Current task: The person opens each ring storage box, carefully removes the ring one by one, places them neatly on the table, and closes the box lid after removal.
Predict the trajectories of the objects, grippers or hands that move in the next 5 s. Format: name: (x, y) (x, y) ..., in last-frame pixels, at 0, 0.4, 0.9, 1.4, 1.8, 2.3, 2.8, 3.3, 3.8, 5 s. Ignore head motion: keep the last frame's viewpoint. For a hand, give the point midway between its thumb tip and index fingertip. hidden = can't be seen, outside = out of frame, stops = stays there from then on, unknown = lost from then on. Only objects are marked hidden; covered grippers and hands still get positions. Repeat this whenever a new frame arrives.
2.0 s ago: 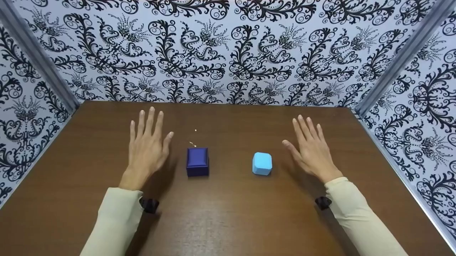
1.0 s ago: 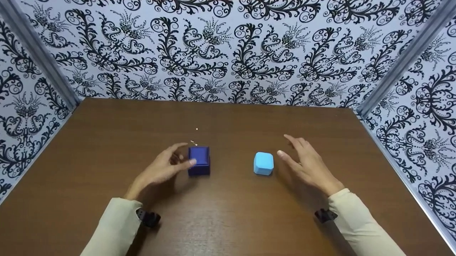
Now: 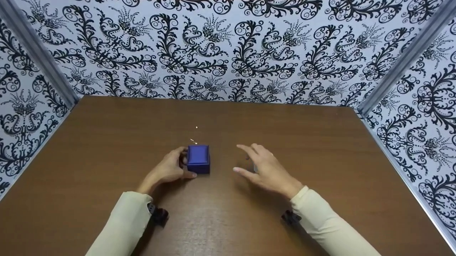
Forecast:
gold ring: hidden hidden hidden hidden (199, 160) (199, 160) (199, 160) (199, 161) (199, 163) (222, 192)
right hand: (236, 160) (215, 160) (206, 158) (205, 155) (206, 147) (209, 139) (210, 157) (202, 162) (202, 165) (227, 196)

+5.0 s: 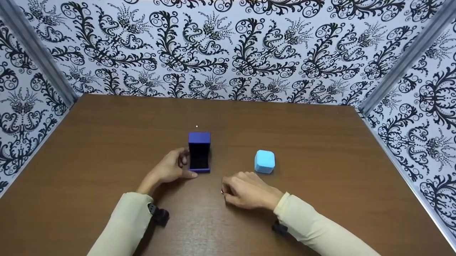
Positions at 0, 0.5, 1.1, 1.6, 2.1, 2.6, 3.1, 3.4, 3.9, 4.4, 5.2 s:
left hand: (197, 165) (197, 165) (197, 166) (197, 166) (196, 166) (195, 165) (194, 159) (215, 149) (260, 159) (265, 162) (266, 153)
right hand: (228, 196) (217, 162) (209, 145) (206, 145) (208, 154) (215, 159) (267, 158) (272, 166) (267, 169) (265, 169) (269, 173)

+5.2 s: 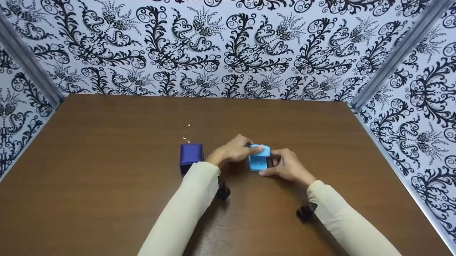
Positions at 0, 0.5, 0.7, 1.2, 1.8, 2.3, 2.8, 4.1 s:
thin silver ring: (258, 163) (258, 163) (258, 163) (258, 163) (259, 163) (259, 164) (259, 175) (254, 196)
left hand: (260, 151) (258, 138) (256, 142) (257, 166) (258, 165) (260, 165) (257, 182) (256, 145)

